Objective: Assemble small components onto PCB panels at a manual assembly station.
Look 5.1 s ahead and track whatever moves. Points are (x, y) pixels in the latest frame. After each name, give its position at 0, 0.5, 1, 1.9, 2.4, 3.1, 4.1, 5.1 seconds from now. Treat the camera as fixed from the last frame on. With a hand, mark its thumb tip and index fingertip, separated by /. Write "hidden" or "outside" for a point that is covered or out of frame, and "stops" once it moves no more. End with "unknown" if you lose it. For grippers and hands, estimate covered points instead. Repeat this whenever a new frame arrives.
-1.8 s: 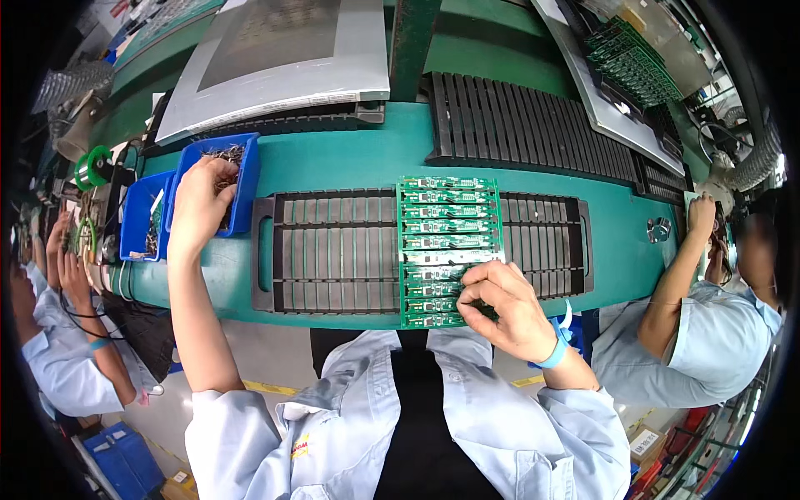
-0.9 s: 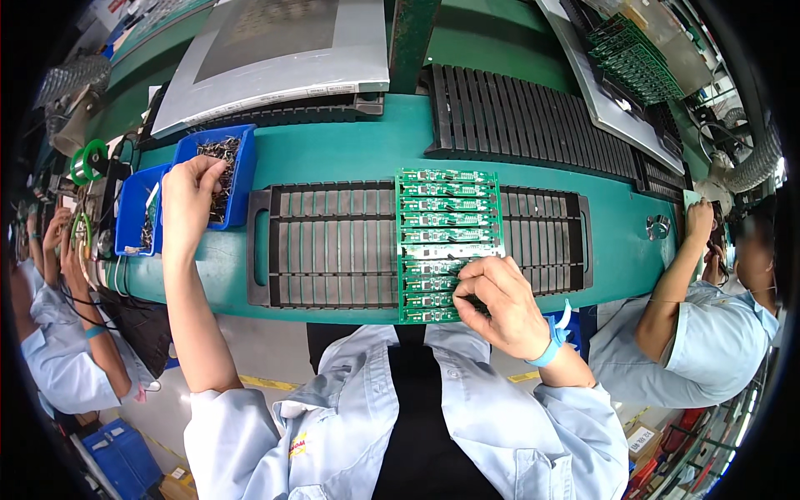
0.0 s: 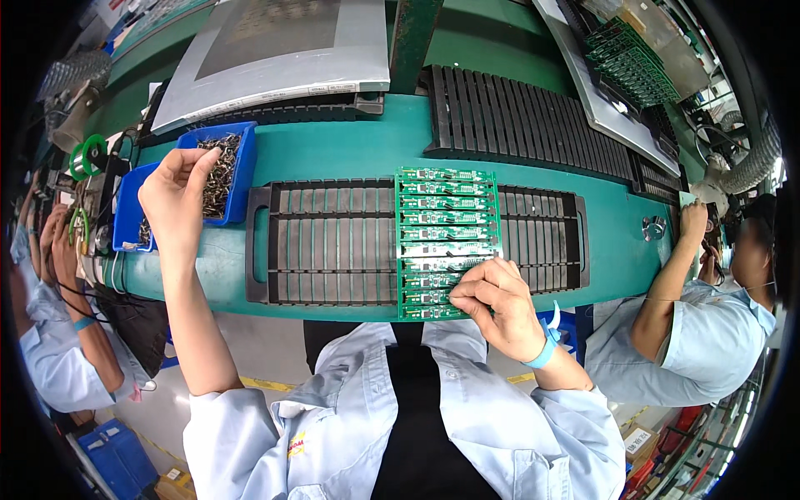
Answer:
left hand: (210, 157)/(209, 160) (346, 244)/(347, 237) (427, 293)/(430, 290) (456, 296)/(447, 280) (435, 319)/(437, 300) (432, 313)/(430, 299) unknown
right hand: (461, 300)/(456, 296) (463, 308)/(455, 296) (468, 301)/(460, 300) (491, 276)/(487, 256) (477, 308)/(474, 297) (471, 317)/(467, 306) stops

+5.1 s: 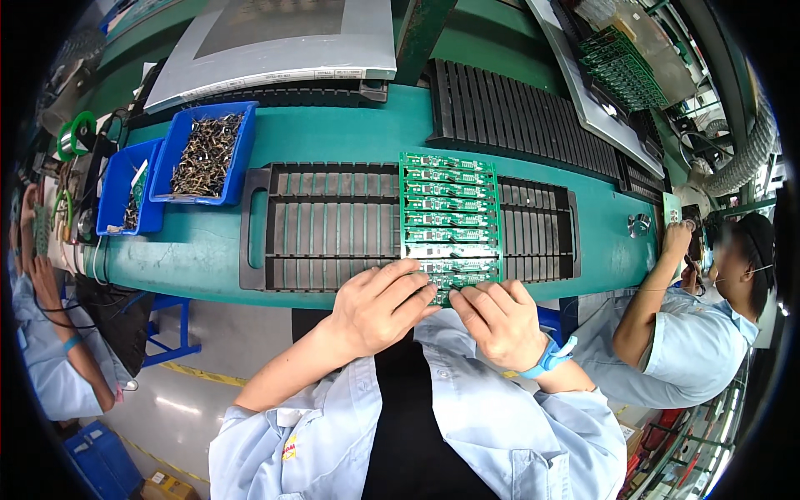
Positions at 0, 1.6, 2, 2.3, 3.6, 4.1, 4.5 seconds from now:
right hand: (466, 305)/(461, 297) (458, 272)/(459, 266) (464, 281)/(462, 275) (458, 284)/(456, 276) (451, 267)/(452, 263) (460, 265)/(460, 260) (455, 259)/(458, 253)

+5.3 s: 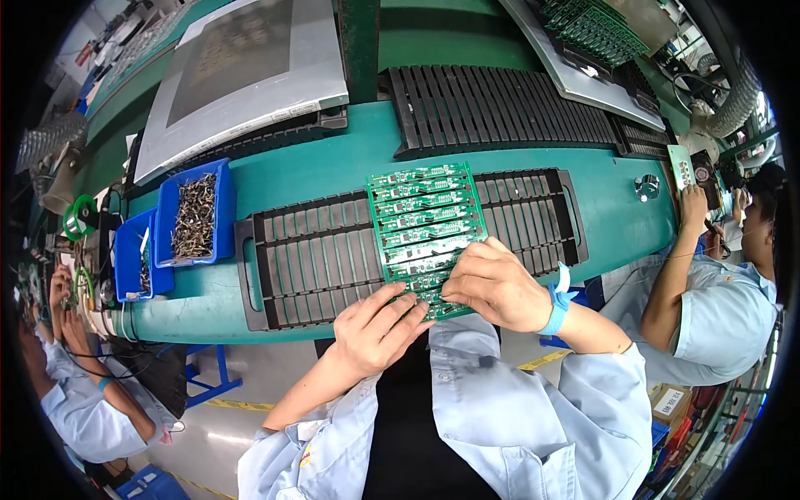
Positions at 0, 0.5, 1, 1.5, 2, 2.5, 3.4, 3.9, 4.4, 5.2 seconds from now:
right hand: (456, 299)/(452, 292) (451, 282)/(450, 275) (435, 230)/(435, 224) (445, 256)/(443, 249) (444, 212)/(448, 210) (431, 217)/(431, 215) (428, 203)/(429, 200) (473, 170)/(472, 169) (458, 174)/(455, 173) (466, 179)/(465, 176)

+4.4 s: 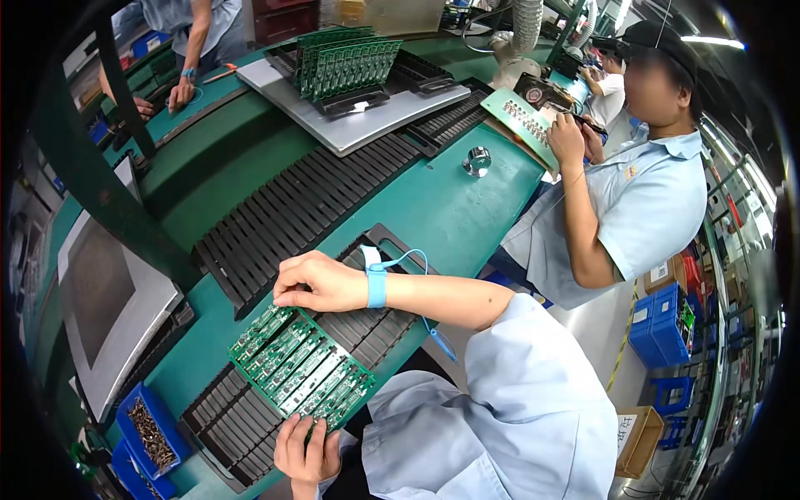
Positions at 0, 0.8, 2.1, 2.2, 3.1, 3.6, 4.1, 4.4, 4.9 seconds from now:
left hand: (336, 431)/(324, 423) (241, 391)/(224, 379) (249, 355)/(240, 343) stops
right hand: (284, 301)/(282, 301) (290, 302)/(290, 298) (275, 326)/(277, 324) (275, 325)/(277, 322) (267, 310)/(269, 307) (263, 315)/(261, 311) (303, 301)/(308, 293) (334, 323)/(348, 324) (321, 325)/(326, 327)

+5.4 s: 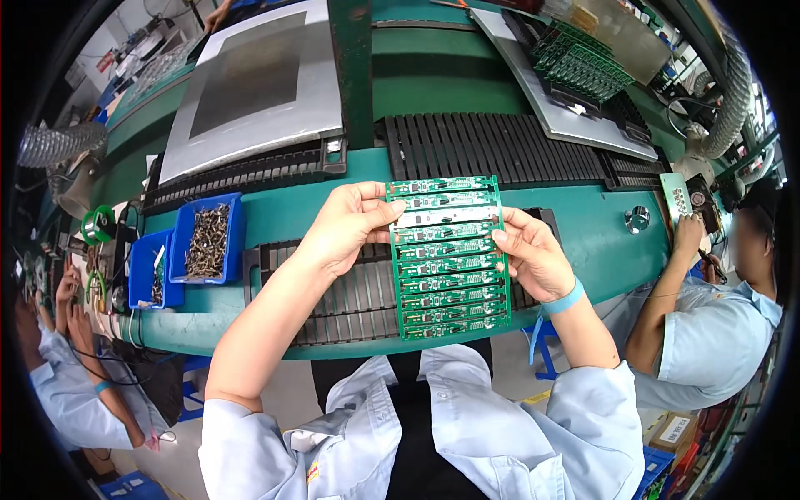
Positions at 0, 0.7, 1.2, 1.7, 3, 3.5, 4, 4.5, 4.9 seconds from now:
green multi-strip PCB panel: (450, 256) (589, 148) (584, 240) (661, 208) (631, 112) (632, 100) (642, 114) stops
left hand: (401, 206)/(406, 200) (447, 211)/(450, 201) (445, 215)/(454, 208) (454, 215)/(462, 212) (437, 233)/(443, 229) (435, 234)/(442, 229) (458, 227)/(466, 220) (456, 225)/(463, 217) (464, 218)/(472, 212)
right hand: (497, 235)/(484, 216) (615, 169)/(615, 162) (622, 267)/(621, 254) (684, 241)/(683, 230) (654, 117)/(652, 121) (657, 95)/(652, 107) (649, 103)/(642, 111) (651, 100)/(644, 104) (658, 100)/(648, 101)

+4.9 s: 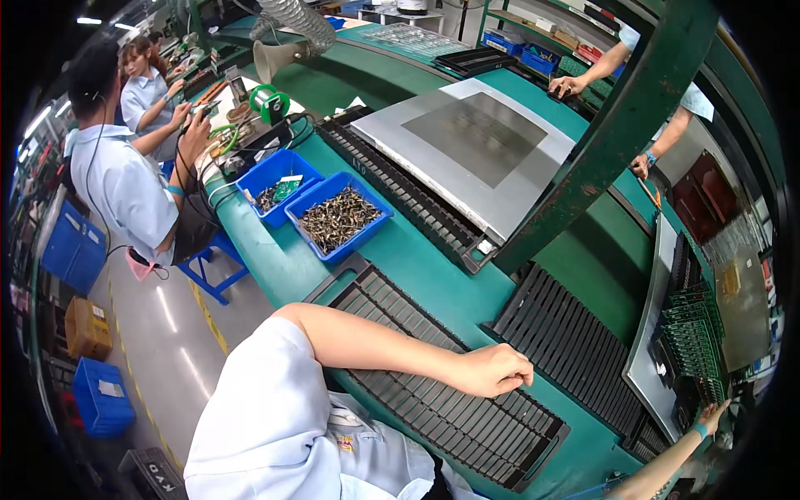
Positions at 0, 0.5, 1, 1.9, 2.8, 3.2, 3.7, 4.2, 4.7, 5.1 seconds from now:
blue parts bin with a label: (279, 187) (279, 187) (288, 194) (407, 355) (423, 377) stops
small green circuit board with white tape: (288, 187) (288, 187) (288, 187) (288, 187) (417, 376) (421, 334) (418, 321) (420, 321) (430, 344) (428, 348)
left hand: (513, 380)/(522, 381) (340, 176)/(347, 167) (265, 178)/(265, 169) (373, 318)/(402, 297) (419, 363)/(435, 351) (415, 335)/(414, 326) (412, 312)/(406, 305) (412, 311)/(417, 301) (423, 335)/(433, 325) (429, 356)/(438, 343)

